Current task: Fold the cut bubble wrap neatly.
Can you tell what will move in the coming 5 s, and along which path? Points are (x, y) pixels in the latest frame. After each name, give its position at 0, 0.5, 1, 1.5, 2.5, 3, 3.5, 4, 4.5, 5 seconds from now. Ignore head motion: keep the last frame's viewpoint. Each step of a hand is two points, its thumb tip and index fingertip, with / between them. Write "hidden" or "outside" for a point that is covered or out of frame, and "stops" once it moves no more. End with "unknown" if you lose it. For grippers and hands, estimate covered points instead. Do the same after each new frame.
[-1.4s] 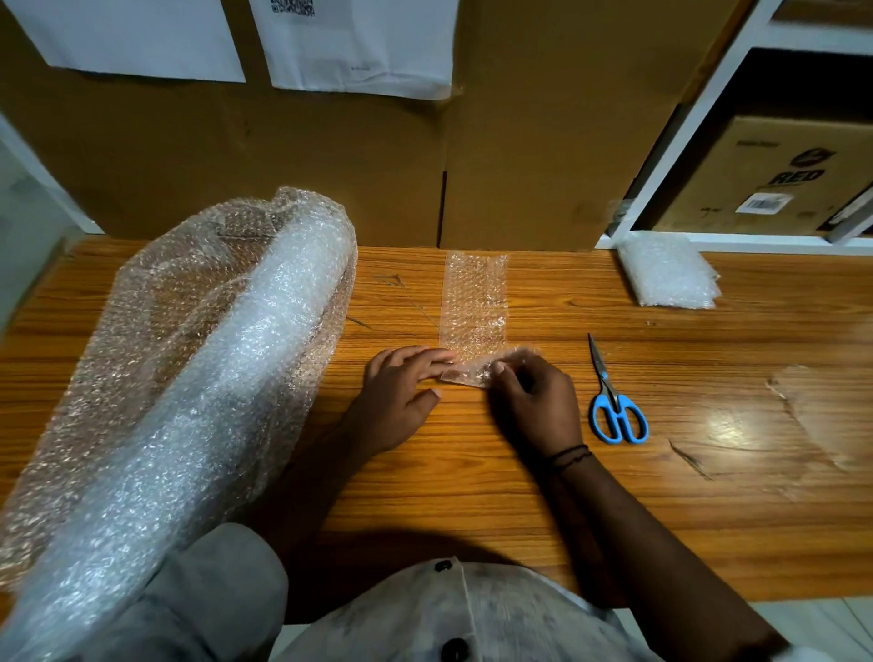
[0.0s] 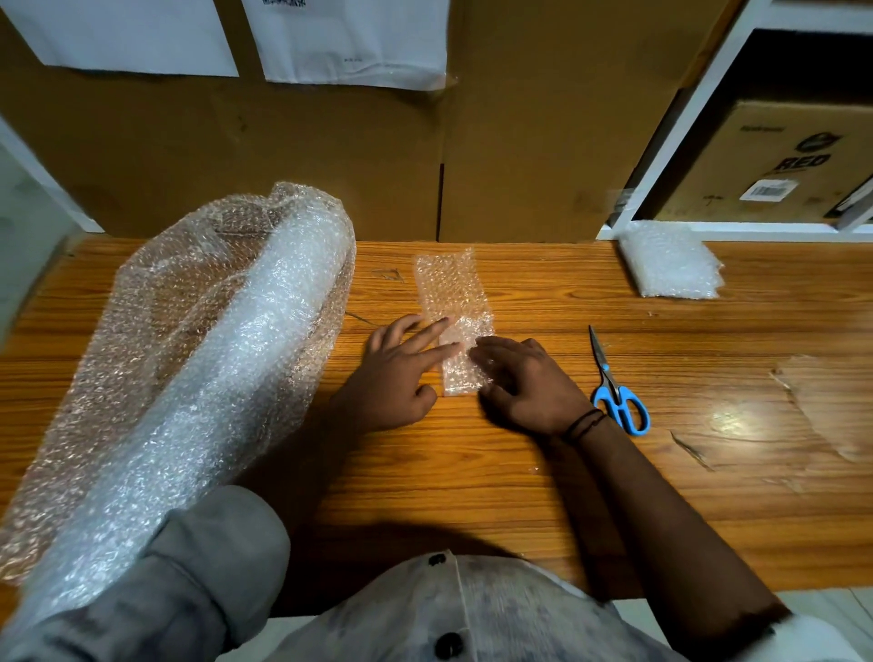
small cut bubble wrap piece: (457, 325) (463, 327) (468, 331) (475, 334) (460, 330) (461, 309) (469, 312) (511, 339) (633, 293) (742, 219)
left hand: (436, 386)/(458, 346) (436, 365)/(450, 352) (440, 342)/(439, 333) (449, 359)/(438, 301) (437, 356)/(435, 341) (439, 312)/(428, 303) (453, 324)/(418, 298) (488, 331)/(479, 289) (597, 274)/(570, 253) (686, 208)/(658, 201)
right hand: (485, 391)/(473, 355) (493, 387)/(480, 358) (483, 337)/(489, 346) (492, 348)/(513, 314) (480, 325)/(479, 322) (480, 331)/(495, 291) (482, 349)/(486, 336) (510, 319)/(522, 300) (642, 281)/(645, 274) (742, 213)/(750, 206)

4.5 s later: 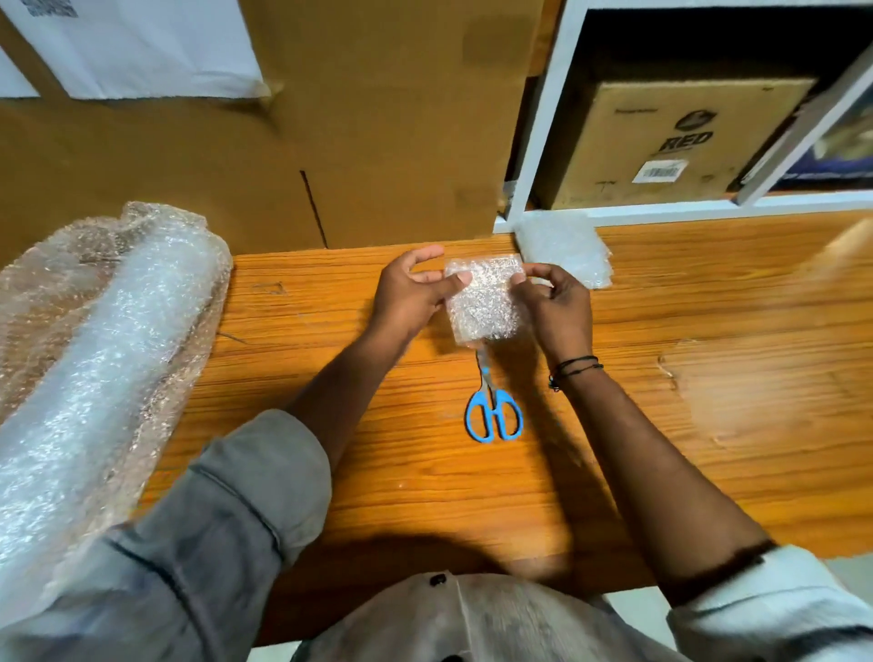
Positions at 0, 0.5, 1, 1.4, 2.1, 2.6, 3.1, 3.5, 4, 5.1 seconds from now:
small cut bubble wrap piece: (486, 299) (592, 217) (572, 228) (567, 244) (566, 247) (572, 239) stops
large bubble wrap roll: (79, 389) (79, 389) (79, 389) (79, 389) (79, 389) (79, 389) (79, 389) (79, 389) (79, 389) (28, 467)
left hand: (467, 278)/(445, 256) (571, 199)/(546, 192) (567, 210)/(562, 199) (554, 240)/(552, 217) (550, 249)/(543, 221) (558, 216)/(543, 200) (546, 237)/(531, 219) (533, 255)/(517, 236) (506, 283)/(486, 262) (126, 433)/(62, 389)
right hand: (517, 280)/(520, 272) (626, 201)/(635, 192) (590, 228)/(581, 200) (565, 254)/(574, 222) (564, 256)/(574, 226) (590, 238)/(598, 205) (585, 252)/(593, 216) (585, 264)/(592, 224) (544, 285)/(548, 239) (204, 454)/(214, 392)

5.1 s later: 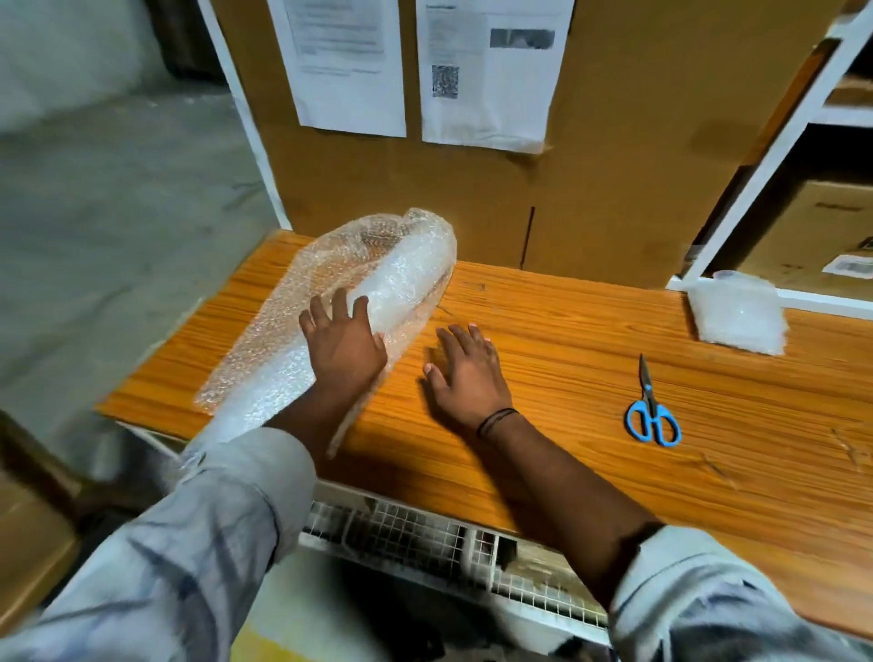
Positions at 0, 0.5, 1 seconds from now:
large bubble wrap roll: (327, 341) (413, 360) (447, 365)
left hand: (378, 342)/(355, 302) (442, 364)/(410, 310) (486, 374)/(452, 319)
right hand: (427, 367)/(439, 331) (448, 382)/(455, 345) (549, 399)/(588, 389)

